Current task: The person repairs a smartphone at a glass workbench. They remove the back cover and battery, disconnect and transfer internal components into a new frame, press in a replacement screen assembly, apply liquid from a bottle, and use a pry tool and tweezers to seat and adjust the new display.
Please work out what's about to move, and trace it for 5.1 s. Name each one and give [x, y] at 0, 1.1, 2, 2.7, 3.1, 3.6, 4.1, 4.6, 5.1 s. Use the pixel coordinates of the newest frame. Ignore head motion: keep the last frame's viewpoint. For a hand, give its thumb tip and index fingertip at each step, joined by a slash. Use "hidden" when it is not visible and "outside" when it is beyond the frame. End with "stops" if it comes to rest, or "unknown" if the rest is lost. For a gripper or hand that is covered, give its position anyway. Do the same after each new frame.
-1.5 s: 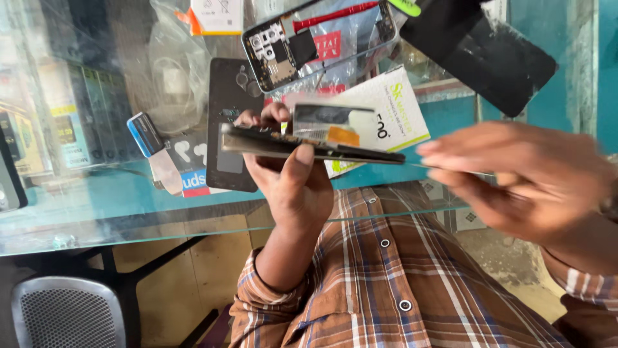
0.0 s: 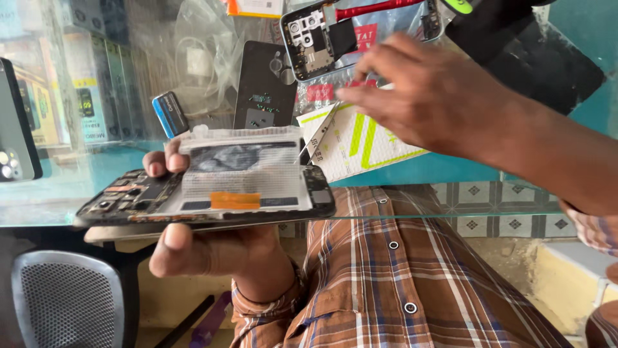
black smartphone with loose screen: [208, 198] [298, 160] [319, 156] [332, 157] [336, 166] [308, 163] [328, 166] [326, 171] [321, 171]
metal tweezers: [323, 128] [421, 56] [533, 138] [419, 223] [362, 239] [383, 183] [466, 219] [464, 224] [464, 184]
left hand: [169, 233]/[176, 186] [275, 175]/[254, 137] [297, 169]/[268, 136] [317, 172]/[279, 139] [342, 190]/[290, 155] [335, 184]/[288, 150] [313, 179]/[277, 146] [306, 184]/[275, 151] [302, 183]/[274, 148]
right hand: [370, 105]/[354, 91] [455, 54]/[456, 51] [554, 148]/[540, 147] [390, 232]/[417, 199] [333, 240]/[327, 207] [332, 200]/[326, 173] [434, 219]/[459, 197] [414, 218]/[429, 190] [412, 182]/[426, 159]

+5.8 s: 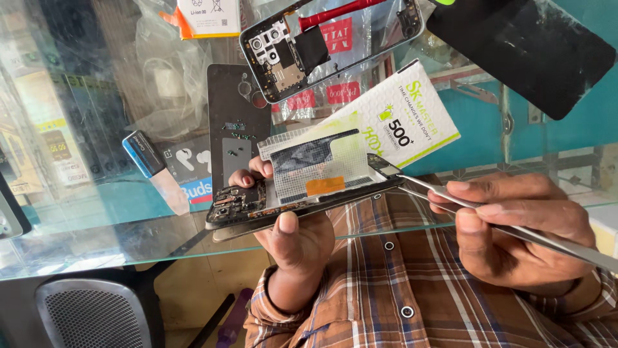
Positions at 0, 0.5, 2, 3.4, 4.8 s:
black smartphone with loose screen: [304, 200] [306, 201] [303, 194] [305, 191] [316, 150]
metal tweezers: [507, 224] [504, 217] [508, 180] [467, 125] [447, 104]
left hand: [281, 220]/[249, 175] [285, 224]/[250, 181] [281, 217]/[246, 175] [286, 229]/[242, 162] [327, 212]/[237, 113]
right hand: [464, 217]/[490, 197] [436, 205]/[455, 179] [449, 175]/[455, 155] [414, 144]/[414, 134] [410, 136]/[398, 136]

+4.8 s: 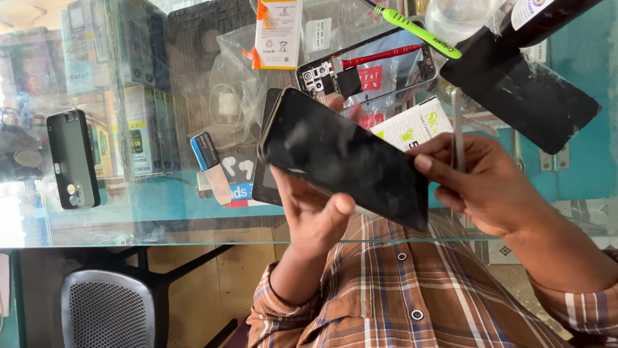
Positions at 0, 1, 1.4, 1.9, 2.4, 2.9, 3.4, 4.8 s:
black smartphone with loose screen: [346, 159] [366, 150] [324, 176] [340, 190] [359, 201] [347, 176] [355, 174] [362, 175]
metal tweezers: [458, 135] [436, 163] [473, 118] [488, 119] [467, 113] [484, 110] stops
small scalpel blade: [480, 126] [480, 126] hidden hidden hidden hidden hidden [368, 216]
left hand: [351, 199]/[292, 121] [384, 189]/[325, 107] [314, 190]/[308, 135] [340, 212]/[313, 140] [338, 219]/[322, 155] [299, 221]/[304, 139] [262, 231]/[330, 145] [285, 249]/[333, 151]
right hand: [426, 161]/[416, 161] [404, 212]/[413, 151] [474, 128]/[479, 111] [482, 152]/[491, 137] [476, 139]/[482, 127] [472, 148]/[479, 136] [467, 166]/[474, 163] [370, 221]/[375, 205]

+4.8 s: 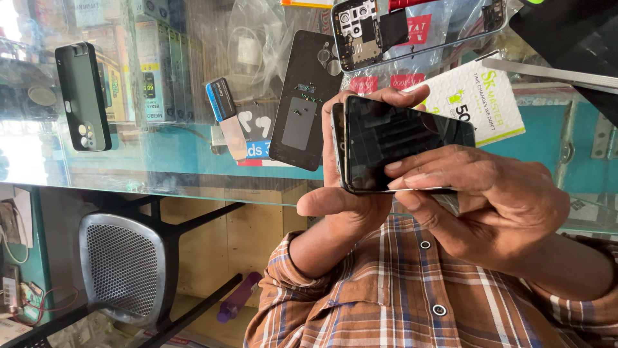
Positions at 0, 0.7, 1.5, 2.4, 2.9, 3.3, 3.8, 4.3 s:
black smartphone with loose screen: [401, 140] [411, 149] [415, 148] [418, 147] [413, 148] [413, 146] [417, 152] [417, 155]
small scalpel blade: [406, 189] [390, 205] [392, 202] [396, 206] [393, 208] [473, 194] [419, 213] [448, 194]
left hand: [302, 216]/[367, 110] [318, 215]/[367, 109] [355, 191]/[367, 110] [364, 199]/[359, 129] [350, 195]/[352, 143] [348, 193]/[353, 146] [358, 204]/[361, 140] [363, 209]/[359, 154]
right hand: [406, 195]/[417, 176] [394, 227]/[405, 220] [395, 220]/[409, 216] [402, 224]/[413, 217] [398, 227]/[407, 217] [461, 222]/[482, 212] [428, 247]/[435, 236] [433, 219]/[436, 209]

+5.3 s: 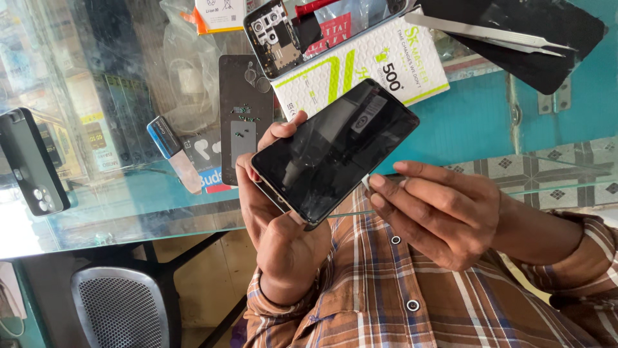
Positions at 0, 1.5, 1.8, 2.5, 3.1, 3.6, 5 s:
black smartphone with loose screen: [334, 152] [327, 145] [332, 145] [340, 151] [344, 154] [345, 154] [310, 145]
small scalpel blade: [370, 182] [475, 120] stops
brown bottle with yellow label: hidden hidden hidden [554, 133] [562, 156] [563, 157] hidden
left hand: [300, 212]/[277, 165] [279, 204]/[270, 143] [295, 199]/[272, 150] [322, 206]/[285, 166] [331, 207]/[293, 172] [334, 204]/[292, 175] [250, 202]/[251, 143]

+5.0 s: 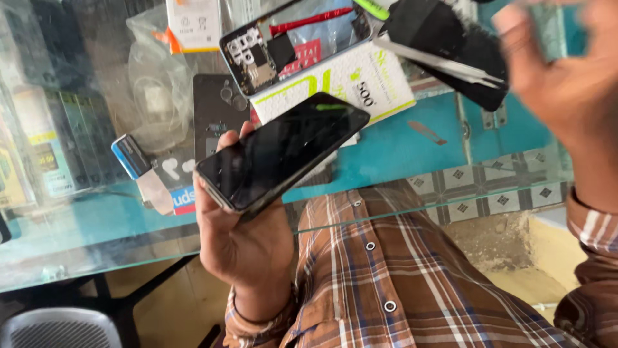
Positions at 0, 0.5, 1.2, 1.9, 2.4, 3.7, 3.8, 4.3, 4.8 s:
black smartphone with loose screen: [281, 153] [286, 147] [295, 152] [295, 153] [298, 150] [297, 146] stops
metal tweezers: [437, 62] [442, 36] [433, 187] [431, 196] [383, 243] [450, 173] [449, 178] [446, 180] [424, 177]
left hand: [224, 209]/[223, 152] [208, 198]/[223, 147] [239, 213]/[233, 144] [244, 216]/[232, 147] [251, 215]/[240, 146] [270, 192]/[237, 148] [270, 194]/[237, 147] [273, 198]/[239, 149] [274, 196]/[242, 151]
right hand: [500, 43]/[524, 11] [466, 73]/[465, 55] [388, 194]/[397, 159] [366, 193]/[376, 166] [337, 221]/[352, 207] [398, 172]/[411, 154] [395, 173]/[409, 154] [386, 176]/[398, 155] [363, 174]/[367, 153]

